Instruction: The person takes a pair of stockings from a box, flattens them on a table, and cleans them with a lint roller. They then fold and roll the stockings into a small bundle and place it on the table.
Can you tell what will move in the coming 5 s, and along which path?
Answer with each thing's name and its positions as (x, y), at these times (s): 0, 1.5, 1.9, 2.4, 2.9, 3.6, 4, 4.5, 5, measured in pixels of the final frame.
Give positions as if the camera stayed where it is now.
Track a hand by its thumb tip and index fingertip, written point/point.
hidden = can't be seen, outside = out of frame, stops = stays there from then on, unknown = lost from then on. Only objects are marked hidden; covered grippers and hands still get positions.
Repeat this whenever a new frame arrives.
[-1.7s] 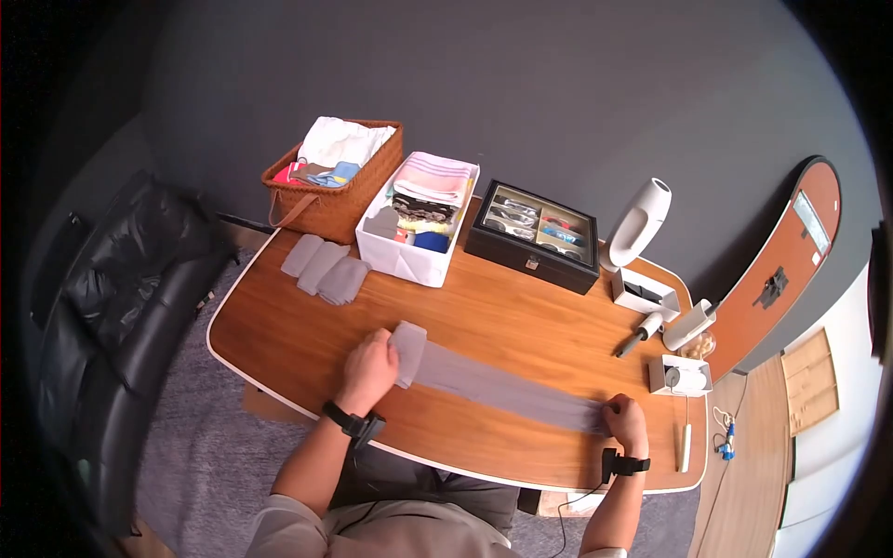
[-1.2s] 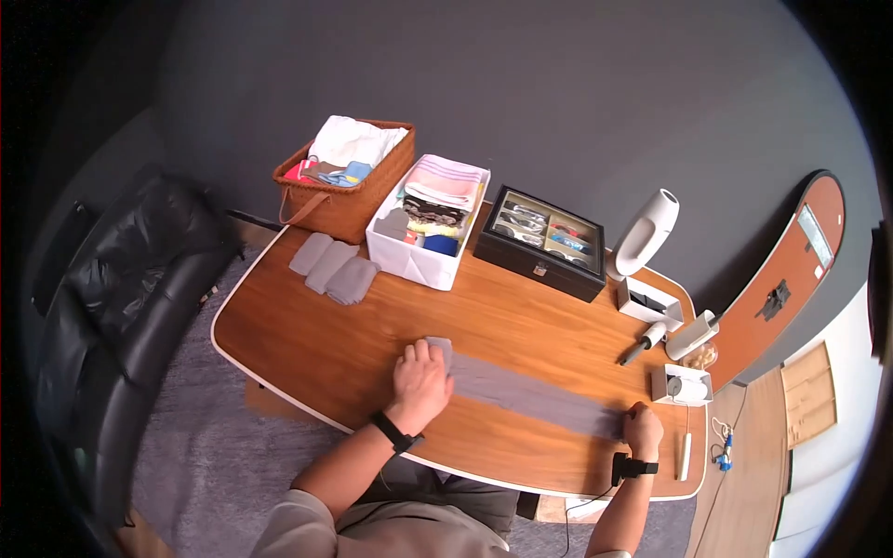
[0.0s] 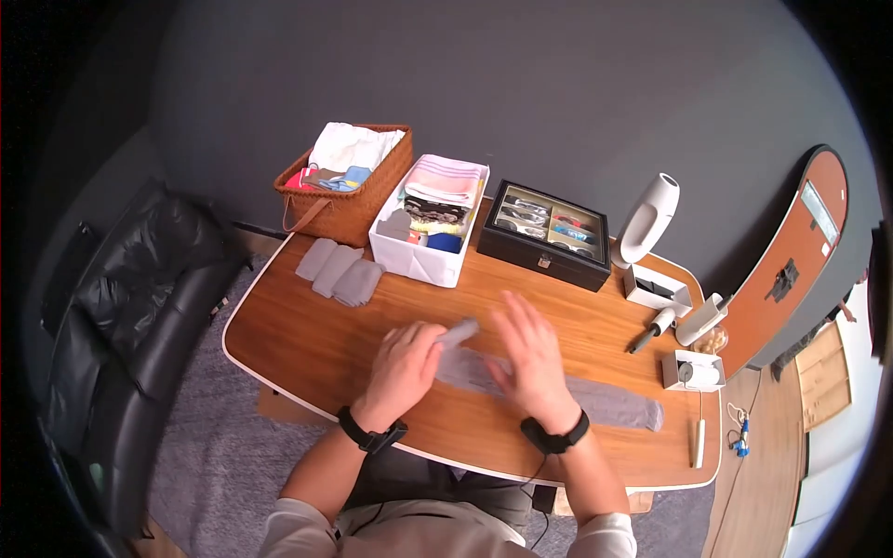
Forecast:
grey stockings: (593, 402) (470, 375) (470, 376) (462, 375) (473, 374) (471, 372) (470, 376) stops
left hand: (439, 347)/(439, 330) (325, 345)/(325, 345) (319, 340)/(312, 326) (283, 323)/(281, 316) (349, 336)/(336, 318) (366, 336)/(327, 315) unknown
right hand: (497, 353)/(496, 316) (609, 375)/(608, 376) (585, 386)/(607, 374) (615, 386)/(618, 383) (599, 389)/(610, 386) (602, 393)/(613, 389) (643, 400)/(644, 405) (617, 401)/(627, 398) (614, 400)/(622, 381)

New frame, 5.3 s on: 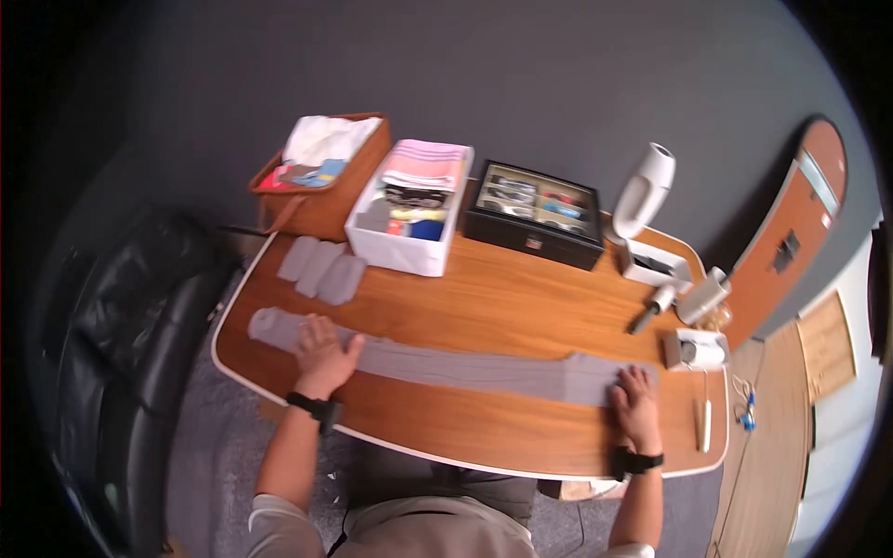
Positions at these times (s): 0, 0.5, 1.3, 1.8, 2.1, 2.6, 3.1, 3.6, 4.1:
grey stockings: (460, 370) (512, 372) (524, 372) (468, 366) (473, 374) (471, 375) (480, 375) (537, 380) (531, 376)
left hand: (358, 340)/(320, 319) (459, 359)/(452, 339) (464, 347)/(460, 343) (357, 353)/(349, 342) (340, 348)/(321, 325) (315, 333)/(311, 339) (310, 338)/(312, 337) (371, 361)/(355, 335) (368, 351)/(340, 319)
right hand: (616, 391)/(623, 373) (586, 398)/(593, 377) (588, 382)/(592, 382) (592, 398)/(604, 379) (601, 408)/(618, 382) (607, 406)/(621, 382) (606, 408)/(621, 382) (584, 396)/(594, 382) (698, 407)/(715, 399)

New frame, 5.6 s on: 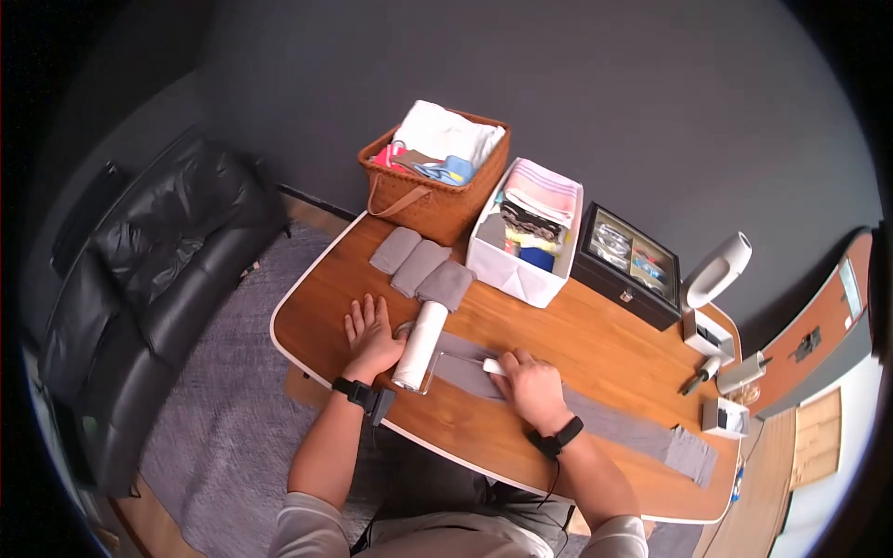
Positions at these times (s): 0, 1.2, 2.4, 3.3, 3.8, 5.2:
large white lint roller with wire handle: (420, 345) (518, 383) (608, 391) (603, 384) (544, 376) (557, 397)
right hand: (495, 376)/(507, 368) (582, 425)/(590, 414) (649, 445)/(657, 436) (640, 435)/(651, 434) (605, 424)/(617, 416) (620, 432)/(626, 422)

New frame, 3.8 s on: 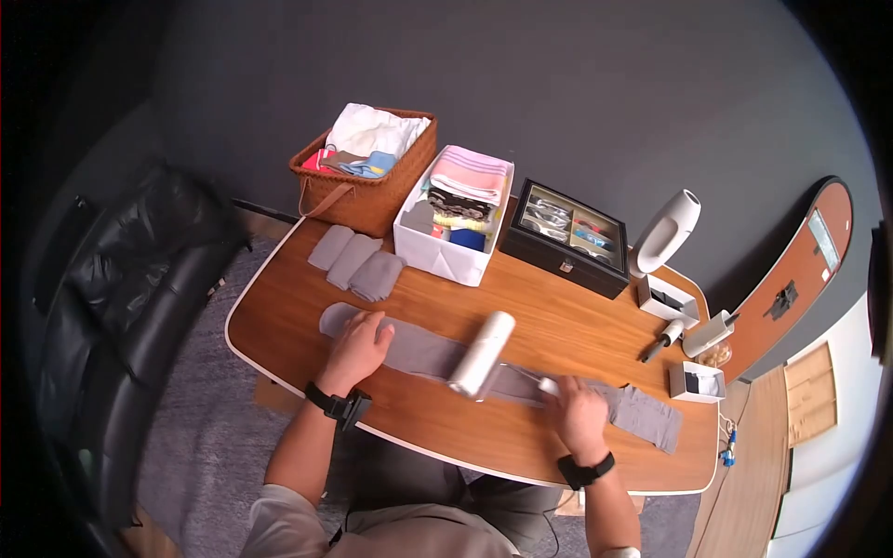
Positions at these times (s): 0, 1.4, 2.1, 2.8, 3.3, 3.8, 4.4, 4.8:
large white lint roller with wire handle: (481, 353) (501, 373) (516, 379) (518, 383) (574, 408) (556, 380) (619, 413) (576, 386)
left hand: (390, 329)/(382, 314) (434, 384)/(427, 359) (465, 403)/(458, 370) (444, 406)/(451, 384) (433, 393)/(439, 374) (521, 418)/(527, 379) (525, 424)/(533, 387) (515, 423)/(523, 385)
right hand: (549, 396)/(560, 387) (569, 404)/(574, 394) (582, 411)/(586, 397) (585, 415)/(588, 400) (629, 433)/(631, 423) (615, 412)/(619, 400) (662, 442)/(666, 432) (632, 418)/(639, 406)

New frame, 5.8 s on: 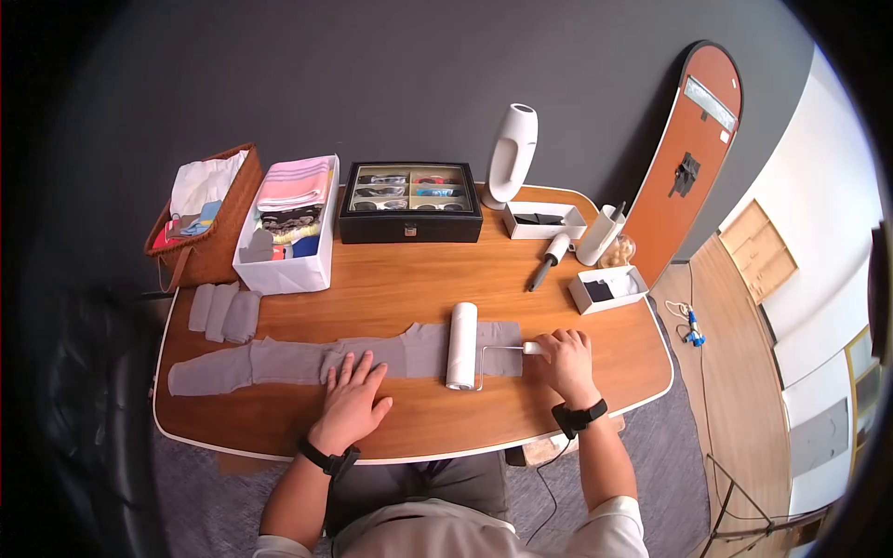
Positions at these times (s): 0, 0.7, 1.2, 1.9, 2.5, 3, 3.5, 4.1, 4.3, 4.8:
large white lint roller with wire handle: (462, 345) (475, 347) (523, 353) (521, 345) (414, 346) (454, 345) (452, 343) (514, 346) (546, 331) (613, 286)
right hand: (541, 355)/(540, 344) (554, 356)/(552, 347) (587, 362)/(586, 355) (589, 355)/(590, 346) (494, 340)/(490, 328) (529, 346)/(525, 337) (527, 345)/(526, 338) (584, 355)/(584, 345) (606, 355)/(611, 345) (644, 339)/(645, 338)

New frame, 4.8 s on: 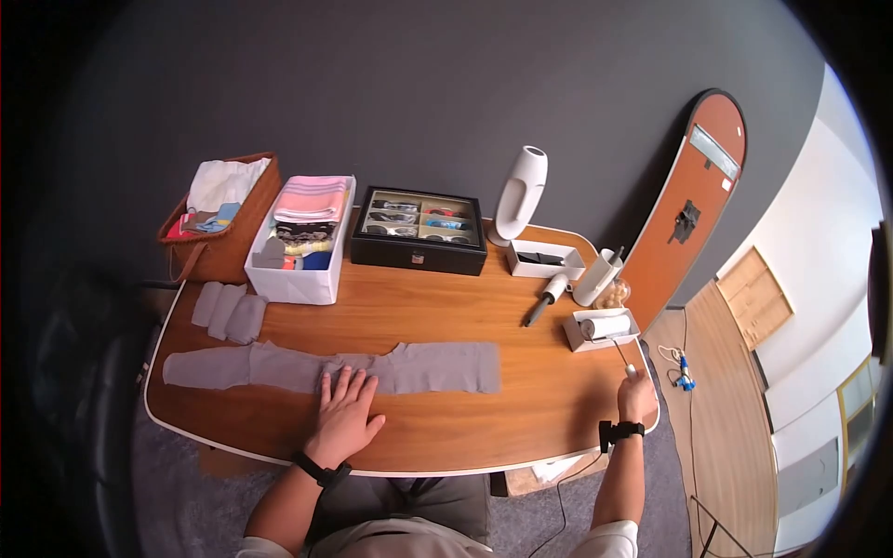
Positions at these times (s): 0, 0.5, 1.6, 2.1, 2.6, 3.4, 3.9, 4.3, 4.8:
grey stockings: (321, 368) (321, 368) (329, 370) (327, 372) (326, 372) (320, 373) (330, 374) (349, 379) (359, 367)
large white lint roller with wire handle: (606, 326) (606, 328) (606, 330) (607, 330) (606, 330) (476, 364) (509, 355) (510, 340) (453, 357)
left hand: (381, 420)/(372, 381) (467, 406)/(455, 367) (409, 395)/(393, 359) (406, 395)/(389, 358) (405, 398)/(394, 362) (416, 400)/(402, 362) (431, 402)/(418, 366) (421, 393)/(399, 353) (408, 413)/(389, 378)
right hand: (632, 378)/(633, 377) (630, 381)/(632, 380) (621, 380)/(626, 383) (621, 381)/(626, 383) (621, 380)/(626, 381) (535, 380)/(540, 372) (560, 382)/(566, 373) (552, 381)/(561, 375) (505, 384)/(512, 374)

